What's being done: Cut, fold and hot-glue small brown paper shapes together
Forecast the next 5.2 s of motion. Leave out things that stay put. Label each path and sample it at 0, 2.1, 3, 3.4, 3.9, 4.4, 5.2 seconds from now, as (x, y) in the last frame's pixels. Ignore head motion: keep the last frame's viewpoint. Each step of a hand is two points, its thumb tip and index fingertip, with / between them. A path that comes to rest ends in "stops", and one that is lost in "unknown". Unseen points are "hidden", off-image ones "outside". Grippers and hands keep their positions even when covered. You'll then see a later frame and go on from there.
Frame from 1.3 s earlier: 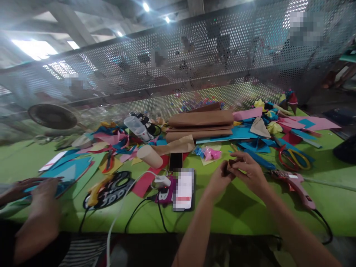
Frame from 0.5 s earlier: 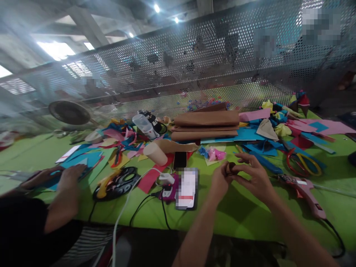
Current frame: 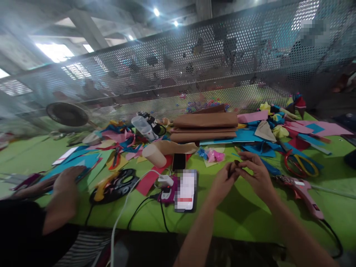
small brown paper piece: (234, 168) (234, 164) (227, 166) (233, 166) (236, 163) (234, 160) (233, 160)
pink hot glue gun: (300, 188) (300, 188) (300, 188) (300, 188) (300, 188) (300, 188) (312, 196)
left hand: (239, 172)/(238, 168) (235, 167)/(234, 162) (217, 159)/(226, 159) (226, 168)/(229, 160) (228, 166)/(230, 175) (227, 167)/(227, 174) (228, 167)/(227, 174)
right hand: (238, 169)/(237, 168) (241, 165)/(240, 167) (233, 167)/(233, 174) (243, 161)/(241, 163) (241, 166)/(241, 157) (271, 178)/(271, 167) (324, 210)/(324, 201)

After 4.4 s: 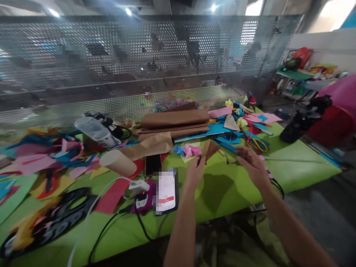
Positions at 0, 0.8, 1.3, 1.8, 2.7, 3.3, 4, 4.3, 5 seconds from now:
small brown paper piece: (209, 150) (209, 149) (218, 158) (224, 169) (225, 175) stops
pink hot glue gun: (265, 166) (266, 165) (291, 166) (278, 171) (257, 180) (256, 180) (257, 181) stops
left hand: (205, 157)/(205, 164) (205, 157)/(205, 164) (212, 163)/(210, 170) (217, 175)/(216, 180) (218, 183)/(216, 188) stops
right hand: (239, 157)/(238, 149) (273, 172)/(272, 166) (283, 177)/(279, 172) unknown

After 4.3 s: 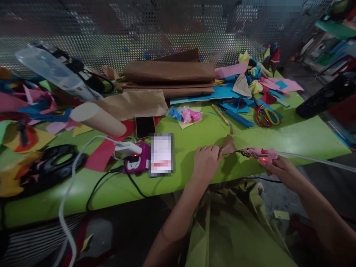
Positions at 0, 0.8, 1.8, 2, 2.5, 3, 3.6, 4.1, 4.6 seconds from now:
right hand: (259, 161)/(269, 173) (258, 165)/(253, 161) (261, 159)/(261, 166) (260, 159)/(261, 167) (258, 159)/(260, 167) (258, 160)/(261, 169) (257, 160)/(254, 163) (262, 157)/(256, 162) (261, 157)/(260, 166)

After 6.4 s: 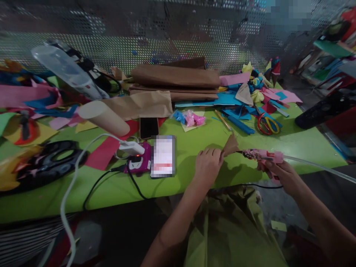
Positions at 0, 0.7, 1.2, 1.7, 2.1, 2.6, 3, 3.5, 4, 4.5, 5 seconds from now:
small brown paper piece: (230, 146) (225, 149) (224, 151) (222, 151) stops
pink hot glue gun: (269, 157) (254, 157) (253, 157) (256, 156) stops
left hand: (222, 153)/(218, 157) (218, 157)/(216, 161) (216, 157)/(222, 146) (211, 165)/(224, 161) (211, 166)/(223, 162) (213, 165)/(223, 162) stops
right hand: (264, 161)/(261, 169) (250, 161)/(251, 169) (249, 162)/(251, 170) unknown

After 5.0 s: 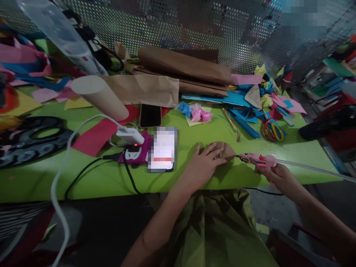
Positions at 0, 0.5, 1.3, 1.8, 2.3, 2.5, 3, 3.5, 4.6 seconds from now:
right hand: (257, 167)/(256, 173) (256, 167)/(257, 173) (261, 164)/(257, 172) (257, 166)/(259, 175) (260, 164)/(256, 170) (261, 163)/(257, 171) (258, 163)/(262, 175) (258, 164)/(258, 173) (255, 166)/(265, 178)

